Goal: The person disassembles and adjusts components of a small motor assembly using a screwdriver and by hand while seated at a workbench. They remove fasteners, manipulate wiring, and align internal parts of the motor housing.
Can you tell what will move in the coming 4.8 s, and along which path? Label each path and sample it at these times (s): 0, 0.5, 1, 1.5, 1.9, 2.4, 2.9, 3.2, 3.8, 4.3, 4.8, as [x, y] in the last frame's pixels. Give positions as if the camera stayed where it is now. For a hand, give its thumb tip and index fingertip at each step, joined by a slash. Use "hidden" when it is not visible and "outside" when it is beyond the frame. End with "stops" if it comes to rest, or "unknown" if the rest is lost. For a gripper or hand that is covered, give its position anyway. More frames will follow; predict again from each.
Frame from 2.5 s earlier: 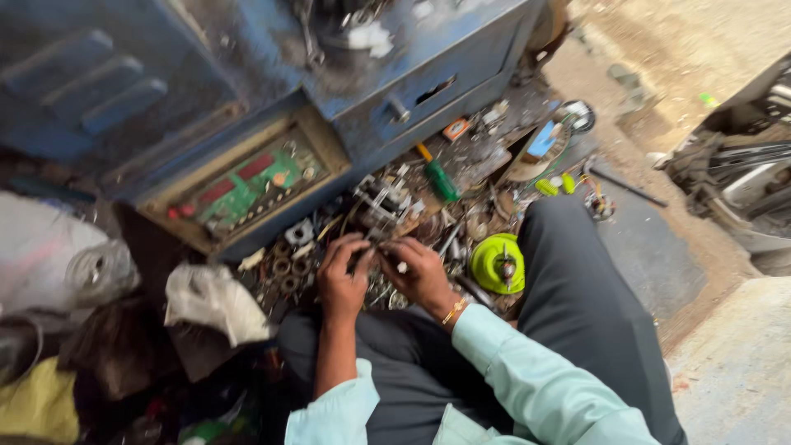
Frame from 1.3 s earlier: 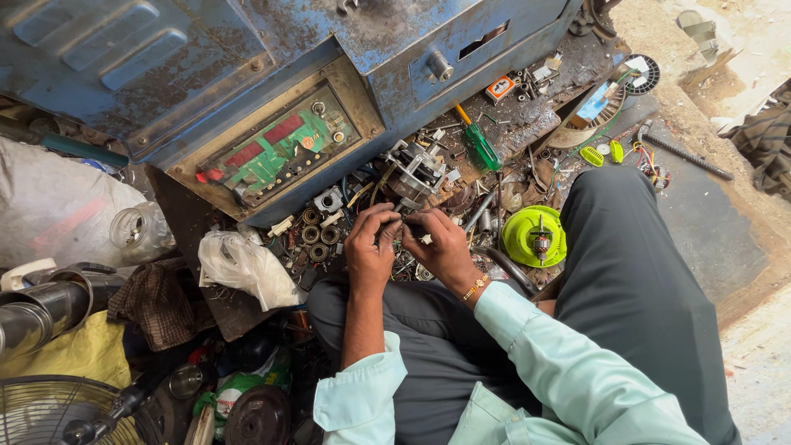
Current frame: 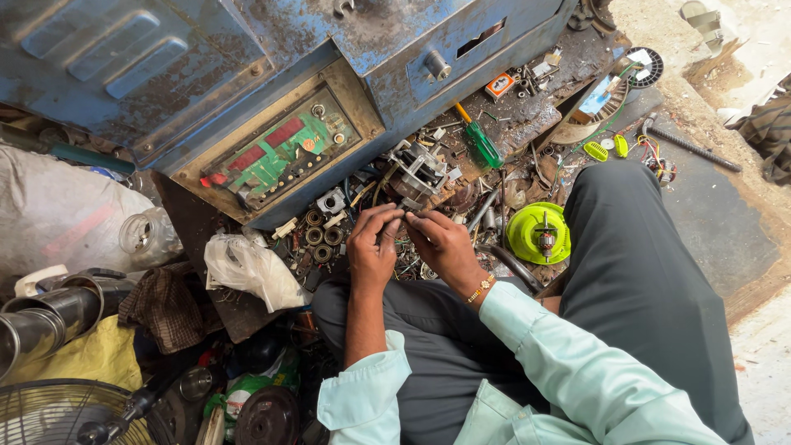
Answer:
thin motor lead wire: [405, 215] [403, 214] [409, 221] [426, 216] stops
left hand: [397, 218]/[398, 208] [398, 220]/[399, 207] [395, 218]/[406, 206] [406, 220]/[421, 206] [406, 224]/[420, 210] [406, 225]/[421, 211] [411, 221]/[416, 208] stops
right hand: [409, 229]/[408, 218] [409, 228]/[410, 215] [413, 234]/[416, 221] [434, 228]/[434, 215] [435, 224]/[438, 210] [435, 228]/[436, 212] stops

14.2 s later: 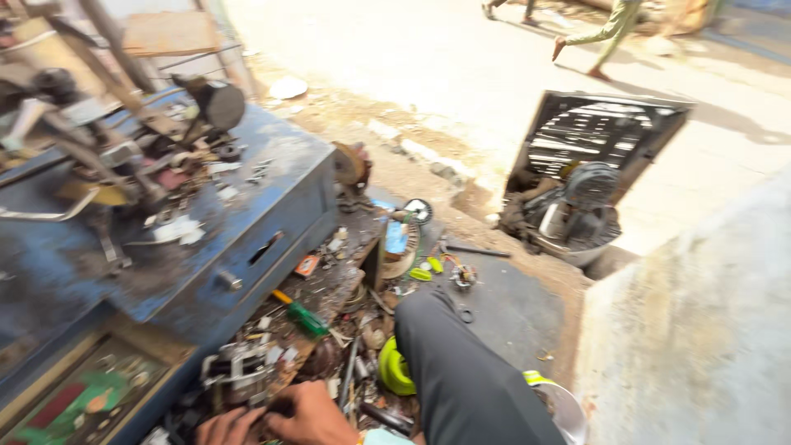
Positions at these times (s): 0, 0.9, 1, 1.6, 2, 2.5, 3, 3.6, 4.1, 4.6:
left hand: [252, 419]/[261, 401] [253, 433]/[251, 417] [256, 437]/[250, 421] stops

